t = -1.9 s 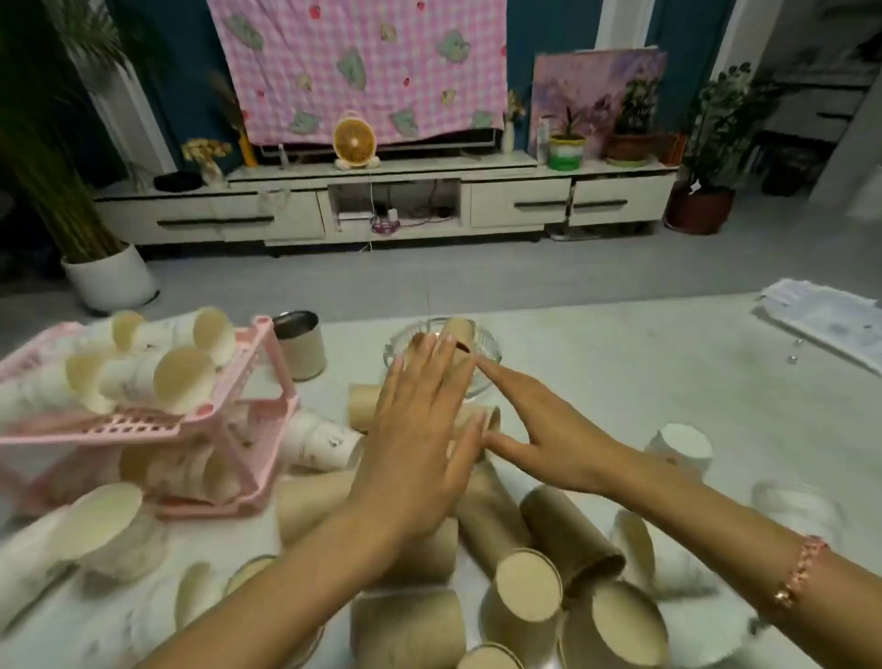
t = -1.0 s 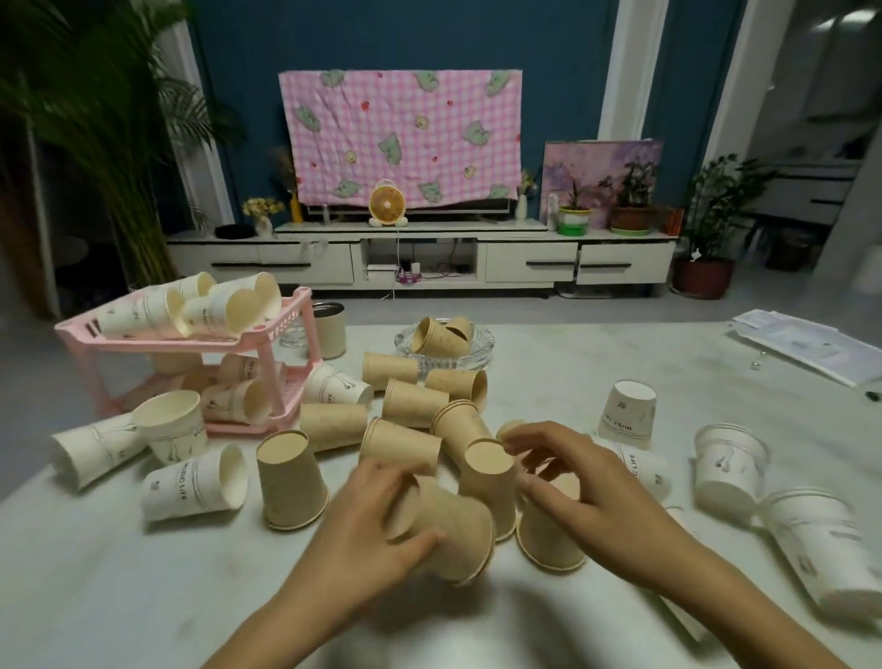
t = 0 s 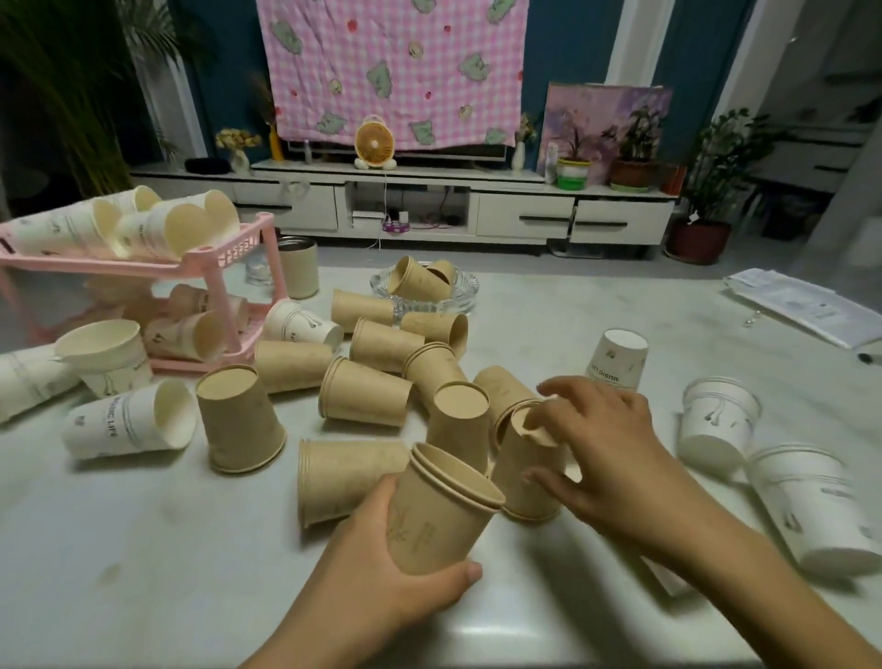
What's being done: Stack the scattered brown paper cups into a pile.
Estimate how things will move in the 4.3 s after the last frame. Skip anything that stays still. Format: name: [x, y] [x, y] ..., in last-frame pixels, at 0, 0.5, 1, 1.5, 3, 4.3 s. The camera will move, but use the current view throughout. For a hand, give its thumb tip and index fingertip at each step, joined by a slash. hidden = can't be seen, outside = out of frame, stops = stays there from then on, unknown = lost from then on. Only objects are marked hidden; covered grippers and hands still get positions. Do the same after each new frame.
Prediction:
brown paper cup: [438, 513] [332, 584] [264, 528] [329, 529] [357, 541] [377, 520]
brown paper cup: [349, 479] [349, 479] [324, 419] hidden hidden hidden
brown paper cup: [459, 422] [459, 422] [459, 422] [436, 442] hidden hidden
brown paper cup: [529, 463] [529, 463] [529, 463] [529, 463] [529, 463] [416, 451]
left hand: [482, 573]/[440, 487] [358, 664]/[353, 513] [262, 591]/[254, 502] [341, 575]/[319, 481] [370, 585]/[346, 496] [398, 561]/[383, 467]
right hand: [532, 483]/[526, 439] [372, 527]/[280, 433] [308, 419]/[342, 429] [364, 430]/[376, 374] [345, 483]/[350, 389] [394, 493]/[404, 388]

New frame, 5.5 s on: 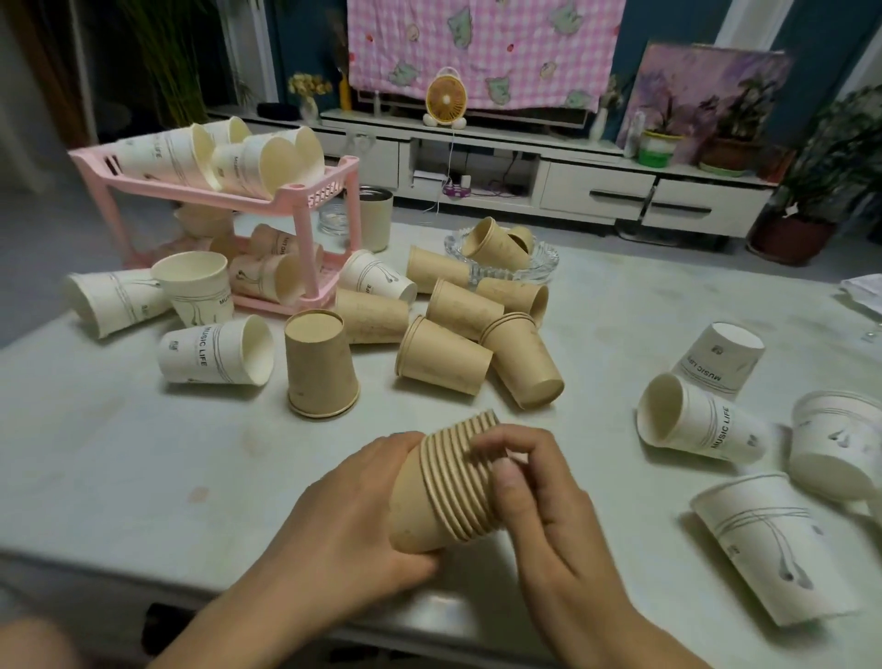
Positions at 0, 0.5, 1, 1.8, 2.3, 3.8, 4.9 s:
brown paper cup: [420, 503] [188, 407] [182, 443] [237, 470] [238, 437] [362, 439] [289, 434]
brown paper cup: [444, 357] [444, 357] [444, 357] [407, 354] [369, 315] hidden hidden
brown paper cup: [522, 360] [522, 360] [522, 360] [522, 360] [522, 360] [548, 397] [359, 374]
left hand: [446, 554]/[447, 451] [263, 423]/[192, 375] [230, 485]/[201, 403] [291, 506]/[274, 400] [291, 471]/[262, 377] [400, 480]/[375, 373] [336, 466]/[309, 368]
right hand: [497, 470]/[464, 455] [275, 413]/[338, 328] [335, 395]/[353, 344] [403, 375]/[399, 312] [415, 293]/[422, 313] [518, 345]/[542, 330] [373, 359]/[357, 409]

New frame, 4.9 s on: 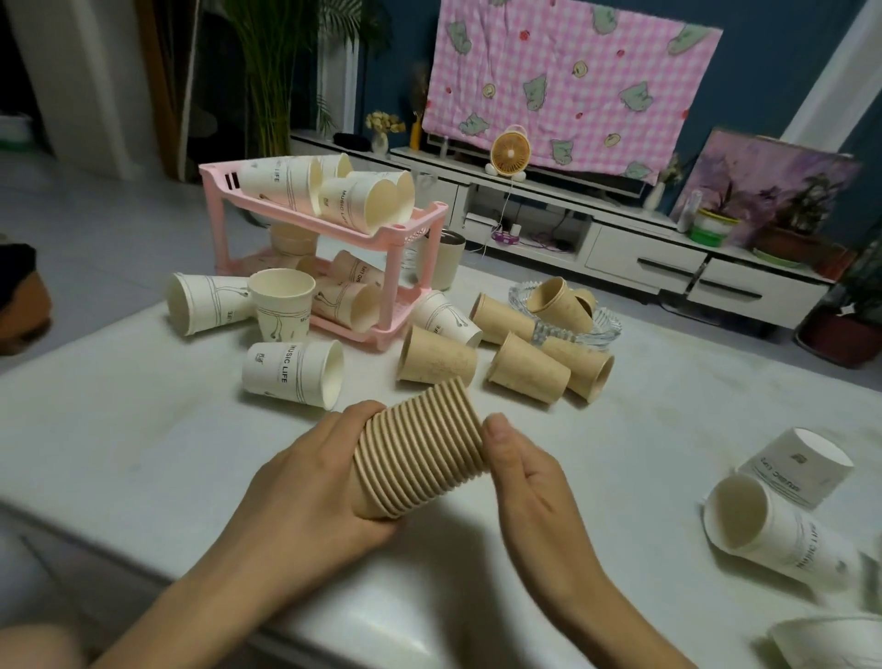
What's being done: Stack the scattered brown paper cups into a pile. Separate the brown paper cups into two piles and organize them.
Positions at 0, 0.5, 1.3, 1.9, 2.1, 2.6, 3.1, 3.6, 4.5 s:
brown paper cup: [383, 476] [310, 441] [392, 444] [621, 436] [624, 452] [438, 380] [421, 385] stops
brown paper cup: [437, 359] [416, 335] [451, 339] hidden hidden hidden hidden hidden hidden
brown paper cup: [528, 370] [528, 370] [528, 370] [528, 370] [528, 370] [528, 370] [522, 370] [524, 462] [502, 444]
brown paper cup: [580, 367] [580, 367] [580, 367] [580, 367] [580, 367] [580, 367] [580, 367] [577, 350] [543, 382]
left hand: [415, 515]/[400, 408] [354, 472]/[327, 375] [443, 474]/[409, 393] [514, 481]/[515, 418] [521, 484]/[523, 428] [461, 399]/[419, 331] [503, 439]/[475, 363] [570, 450]/[515, 389] [545, 449]/[491, 367]
right hand: [487, 419]/[450, 462] [403, 376]/[395, 335] [416, 434]/[478, 348] [593, 411]/[670, 364] [603, 421]/[675, 376] [469, 379]/[506, 327] [516, 354]/[508, 341] [544, 363]/[542, 375] [566, 362]/[563, 355]

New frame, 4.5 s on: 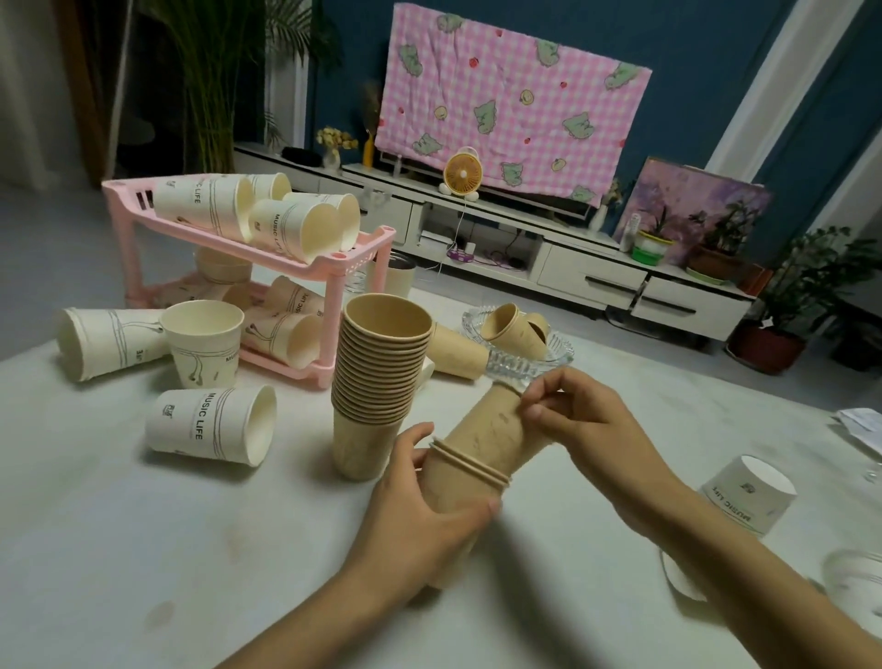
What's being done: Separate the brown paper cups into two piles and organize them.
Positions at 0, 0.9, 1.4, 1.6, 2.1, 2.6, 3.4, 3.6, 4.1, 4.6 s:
brown paper cup: [455, 503] [442, 486] [447, 517] [456, 504] [455, 483] [449, 478] [474, 457] [477, 443] [492, 460] [535, 614]
brown paper cup: [459, 353] [459, 362] [479, 421] [482, 463] hidden hidden hidden hidden hidden hidden
brown paper cup: [537, 327] [537, 327] [537, 327] [537, 327] [537, 327] [537, 327] [537, 327] [523, 333] [544, 333] [573, 529]
left hand: [502, 510]/[442, 412] [485, 503]/[454, 410] [501, 510]/[426, 391] [519, 524]/[460, 388] [502, 503]/[458, 394] [501, 494]/[443, 386] [523, 475]/[473, 374] [521, 442]/[463, 364] [531, 476]/[472, 364] [585, 648]/[533, 452]
right hand: [522, 407]/[519, 403] [446, 331]/[445, 326] [521, 393]/[543, 432] [478, 457]/[517, 497] [529, 330]/[502, 303] [540, 309]/[536, 314] [527, 356]/[528, 342] [515, 344]/[524, 338] [581, 336]/[563, 337] [593, 483]/[571, 431]

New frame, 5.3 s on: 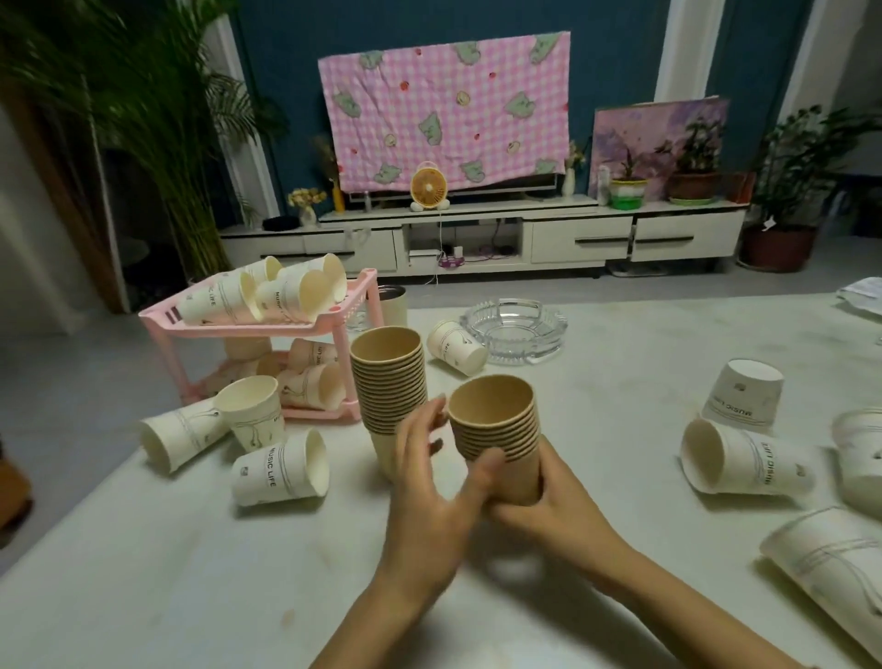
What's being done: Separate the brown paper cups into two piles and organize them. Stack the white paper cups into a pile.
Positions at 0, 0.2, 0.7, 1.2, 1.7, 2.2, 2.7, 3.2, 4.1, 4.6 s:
brown paper cup: [390, 448] [390, 448] [440, 411] [465, 410] [464, 411] [464, 409] [480, 402] [531, 383] [548, 385] [548, 385]
brown paper cup: [507, 469] [536, 435] [542, 399] [533, 402] [533, 402] [533, 402] [538, 387] [587, 378] [592, 383] [592, 383]
white printed paper cup: [830, 572] [830, 572] [830, 572] [830, 572] [830, 572] [830, 572] [830, 572] [830, 572] [875, 586] [660, 525]
white printed paper cup: [744, 461] [744, 461] [744, 461] [744, 461] [744, 461] [744, 461] [744, 461] [744, 461] [744, 461] [711, 467]
left hand: [509, 459]/[458, 393] [451, 433]/[351, 396] [470, 413]/[426, 389] [503, 369]/[427, 324] [478, 342]/[432, 309] [495, 398]/[436, 358] [506, 417]/[468, 385] [546, 407]/[506, 380] [802, 547]/[757, 496] [704, 549]/[624, 453]
right hand: [476, 508]/[489, 439] [498, 459]/[527, 418] [514, 417]/[546, 394] [455, 331]/[459, 300] [494, 230]/[485, 227] [551, 327]/[539, 328] [514, 400]/[545, 373] [579, 404]/[617, 372] [799, 530]/[785, 490] [742, 462]/[709, 430]

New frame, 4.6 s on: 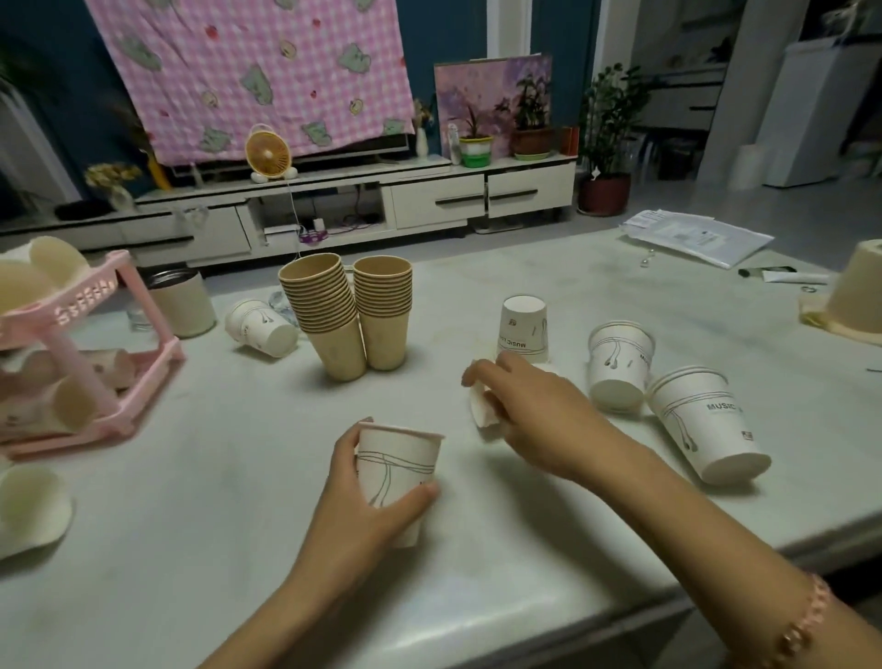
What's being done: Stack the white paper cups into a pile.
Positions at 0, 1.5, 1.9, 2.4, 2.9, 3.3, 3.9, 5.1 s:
white printed paper cup: [394, 476] [367, 410] [365, 426] [408, 455] [411, 450] [393, 457] [425, 465] [322, 445]
white printed paper cup: [522, 327] [518, 315] [441, 406] hidden hidden hidden hidden hidden
white printed paper cup: [619, 364] [619, 364] [619, 364] [619, 364] [543, 352] [411, 403] hidden hidden
white printed paper cup: [707, 425] [707, 425] [707, 425] [707, 425] [707, 425] [707, 425] [682, 426] hidden
left hand: [442, 487]/[384, 409] [412, 440]/[364, 348] [393, 468]/[378, 357] [451, 494]/[422, 377] [454, 489]/[417, 373] [445, 487]/[401, 368] [462, 502]/[430, 381] [239, 393]/[224, 352]
right hand: [488, 393]/[463, 368] [488, 336]/[528, 312] [398, 390]/[423, 385] [562, 333]/[600, 282] [536, 302]/[537, 312] [410, 400]/[411, 437] [629, 395]/[670, 377] [299, 456]/[345, 325]

